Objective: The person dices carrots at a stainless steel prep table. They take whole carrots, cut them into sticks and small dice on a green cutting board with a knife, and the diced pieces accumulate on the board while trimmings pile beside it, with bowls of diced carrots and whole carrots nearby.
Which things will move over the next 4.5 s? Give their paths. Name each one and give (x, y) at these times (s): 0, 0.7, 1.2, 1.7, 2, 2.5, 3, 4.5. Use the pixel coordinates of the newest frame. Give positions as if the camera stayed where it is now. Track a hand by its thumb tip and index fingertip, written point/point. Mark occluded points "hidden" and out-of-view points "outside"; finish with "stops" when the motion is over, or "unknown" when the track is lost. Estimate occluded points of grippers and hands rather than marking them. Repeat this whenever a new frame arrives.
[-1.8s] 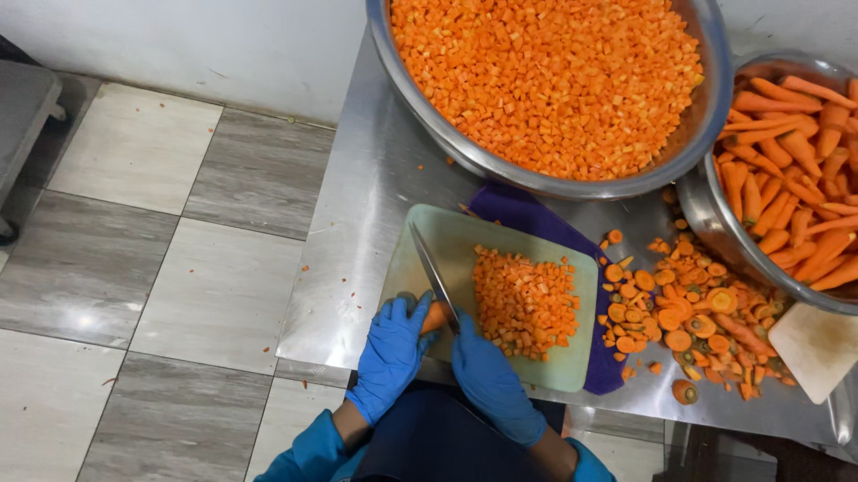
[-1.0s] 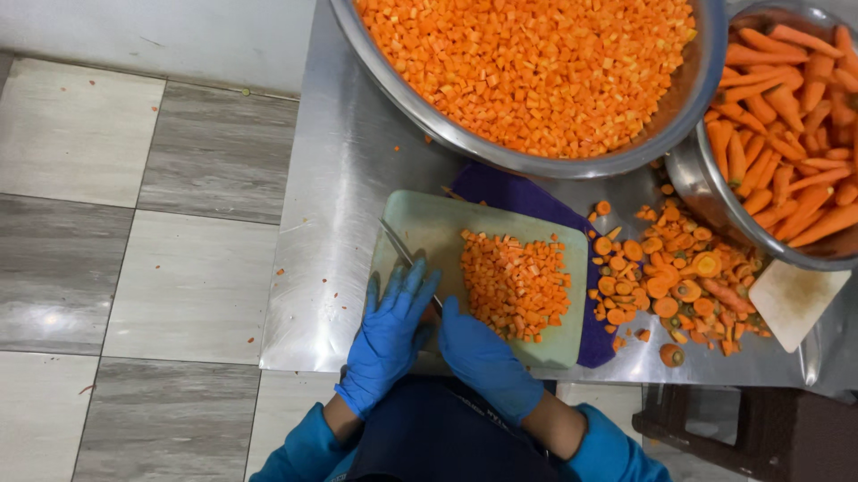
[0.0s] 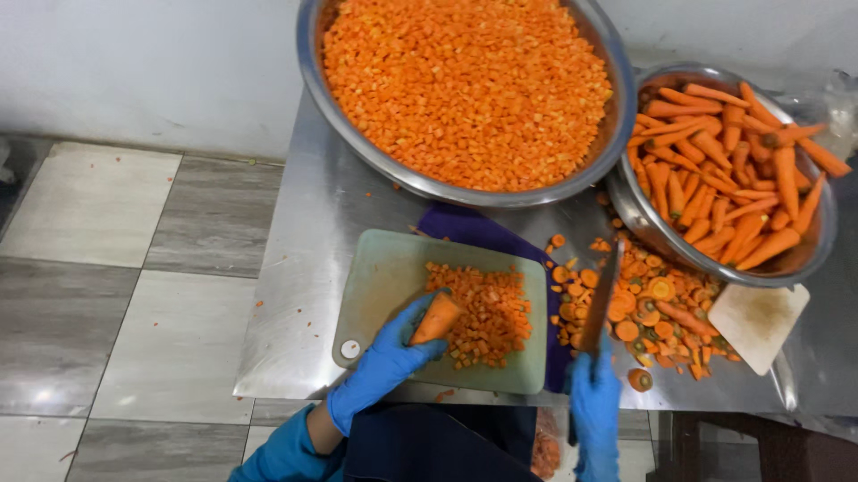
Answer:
kitchen knife: (598, 315) (540, 348) (360, 343) (344, 376) (333, 400) (329, 384) (326, 361) (601, 296)
carrot being cut: (434, 321) (522, 345) (361, 358) (353, 382) (342, 402) (340, 410) (343, 389) (357, 329)
left hand: (441, 349)/(437, 296) (522, 361)/(527, 330) (371, 371)/(352, 341) (353, 405)/(341, 383) (341, 429)/(328, 413) (337, 434)/(326, 419) (338, 408)/(327, 392) (360, 339)/(356, 317)
right hand: (581, 354)/(595, 334) (522, 402)/(541, 380) (397, 407)/(395, 364) (383, 452)/(397, 429) (388, 466)/(388, 443) (389, 443)/(384, 430) (375, 415)/(371, 384) (595, 327)/(629, 300)

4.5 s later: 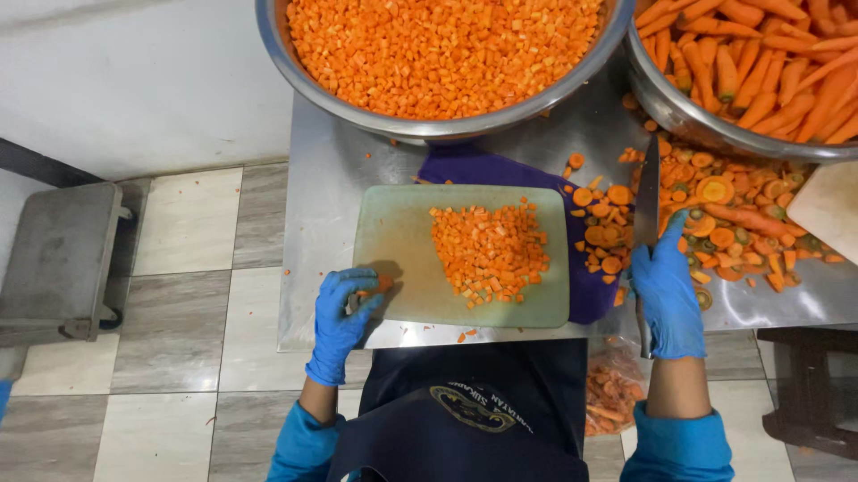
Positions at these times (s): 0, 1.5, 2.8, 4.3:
kitchen knife: (646, 214) (392, 318) (611, 248) (410, 303)
carrot being cut: (377, 287) (390, 319) (385, 323) (383, 307)
left hand: (382, 296)/(372, 275) (395, 340)/(378, 324) (376, 352)/(367, 340) (377, 321)/(367, 311)
right hand: (641, 249)/(682, 213) (438, 359)/(435, 348) (600, 309)/(622, 281) (445, 351)/(445, 330)

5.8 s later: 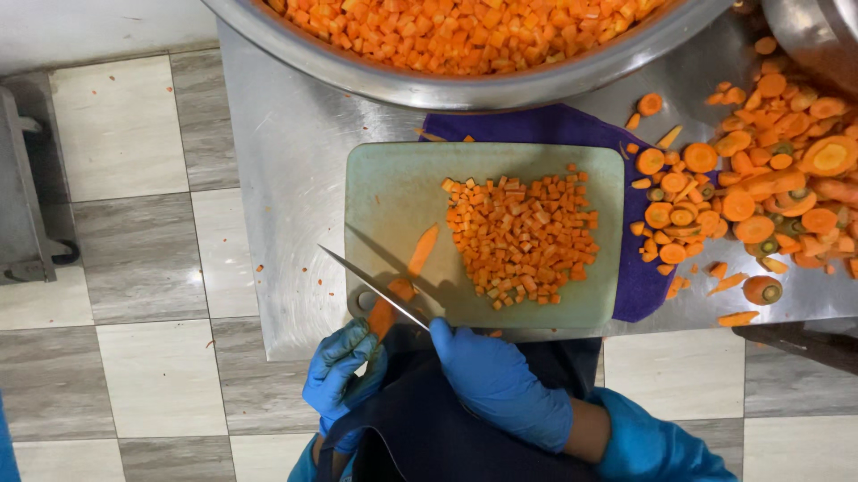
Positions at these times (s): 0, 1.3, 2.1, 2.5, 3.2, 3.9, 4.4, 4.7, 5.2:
kitchen knife: (385, 295) (390, 287) (356, 256) (360, 251) (476, 227) (720, 268) (625, 244) (435, 253) (466, 221)
carrot being cut: (387, 308) (370, 300) (348, 285) (346, 291) (360, 273) (621, 181) (371, 235) (338, 254) (380, 253)
left hand: (381, 344)/(368, 344) (370, 323)/(348, 313) (352, 300)/(329, 291) (346, 318)/(324, 312) (397, 280)/(374, 243) (607, 218)/(620, 159) (379, 211)/(372, 158) (291, 250)/(298, 210) (359, 248)/(373, 190)
right hand: (457, 343)/(455, 335) (454, 330)/(456, 327) (407, 325)/(402, 295) (408, 314)/(402, 284) (494, 289)/(503, 260) (676, 319)/(674, 311) (614, 305)/(614, 290) (476, 300)/(475, 272) (494, 274)/(501, 254)

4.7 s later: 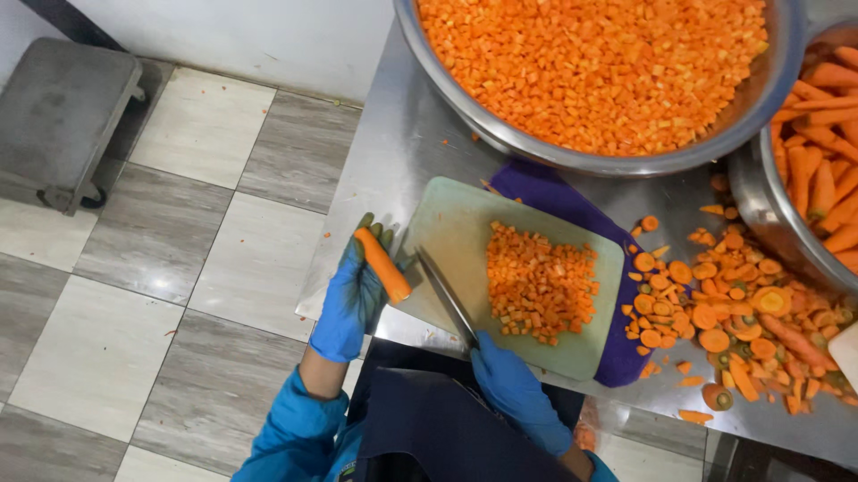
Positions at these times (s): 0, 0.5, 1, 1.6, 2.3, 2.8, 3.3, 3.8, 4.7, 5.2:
kitchen knife: (450, 303) (484, 286) (476, 277) (465, 289) (464, 295) (454, 276) (450, 264) (459, 273) (458, 291) (454, 282)
carrot being cut: (382, 265) (418, 275) (447, 275) (449, 283) (451, 290) (447, 280) (445, 272) (452, 274) stops
left hand: (352, 245)/(365, 222) (408, 261)/(430, 227) (450, 283)/(441, 233) (423, 260)/(454, 226) (421, 266)/(456, 232) (417, 256)/(454, 222) (417, 250)/(455, 215) (423, 248)/(458, 222) (417, 258)/(451, 232) (416, 256)/(449, 227)
right hand: (473, 355)/(479, 331) (495, 338)/(505, 324) (485, 333)/(494, 323) (477, 349)/(485, 330) (476, 358)/(483, 329) (465, 332)/(475, 306) (457, 320)/(469, 288) (469, 334)/(478, 307) (469, 354)/(477, 324) (457, 341)/(471, 313)

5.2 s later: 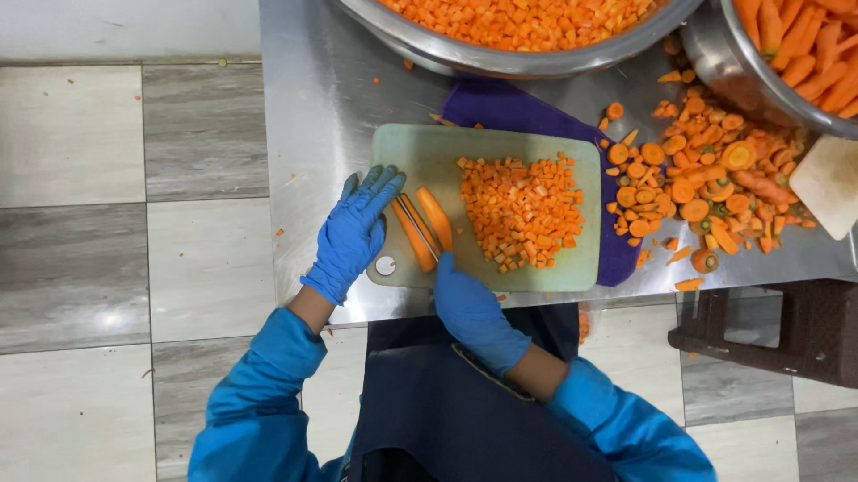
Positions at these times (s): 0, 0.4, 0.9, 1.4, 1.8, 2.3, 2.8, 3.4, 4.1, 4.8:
kitchen knife: (421, 229) (428, 228) (427, 233) (433, 234) (434, 231) (436, 228) (439, 234) (430, 236) (405, 206) (438, 205)
carrot being cut: (420, 232) (426, 229) (433, 231) (440, 231) (444, 231) (448, 227) (450, 237) (440, 238) (411, 212) (419, 238)
left hand: (374, 217)/(401, 175) (380, 207)/(407, 171) (377, 213)/(402, 178) (378, 221)/(405, 179) (384, 221)/(410, 180) (389, 220)/(412, 175) (422, 234)/(439, 193) (418, 240)/(431, 196) (419, 234)/(381, 191) (397, 254)/(409, 251)
right hand: (443, 287)/(448, 255) (454, 288)/(459, 255) (462, 289)/(460, 258) (476, 289)/(469, 259) (481, 284)/(467, 255) (477, 280)/(470, 247) (476, 283)/(469, 256) (447, 288)/(453, 254) (429, 256)/(432, 229) (474, 252)/(473, 229)

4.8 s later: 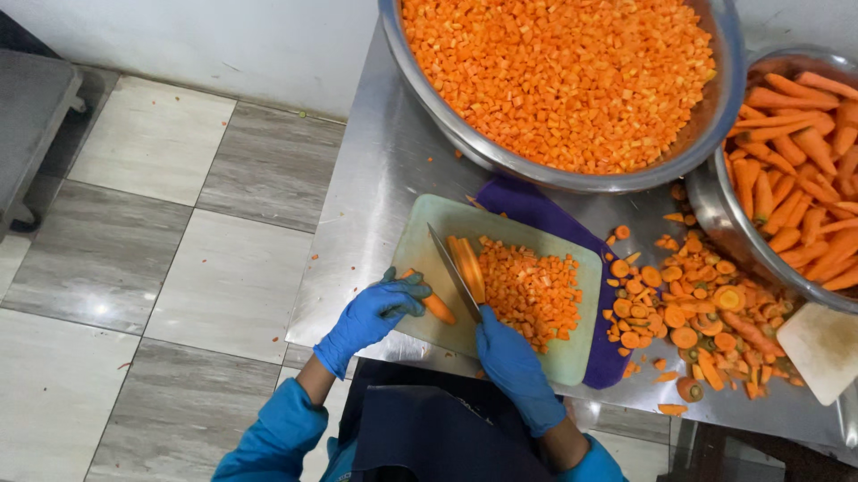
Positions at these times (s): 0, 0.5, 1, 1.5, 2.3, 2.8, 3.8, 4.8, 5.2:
kitchen knife: (457, 277) (438, 294) (434, 303) (434, 298) (440, 289) (508, 321) (442, 306) (451, 284) (440, 298)
carrot being cut: (433, 301) (429, 301) (429, 306) (428, 300) (426, 295) (426, 296) (440, 307) (463, 298) (433, 308)
left hand: (410, 309)/(422, 309) (391, 297)/(405, 253) (386, 303)/(404, 266) (383, 295)/(400, 255) (407, 289)/(407, 246) (441, 248)/(451, 245) (399, 307)/(423, 262) (434, 284)/(461, 276) (396, 308)/(409, 266)
right hand: (479, 328)/(482, 307) (476, 361)/(476, 318) (477, 352)/(473, 336) (474, 347)/(476, 332) (469, 335)/(475, 328) (521, 378)/(525, 362) (473, 355)/(474, 332) (470, 340)/(479, 327) (470, 360)/(475, 333)

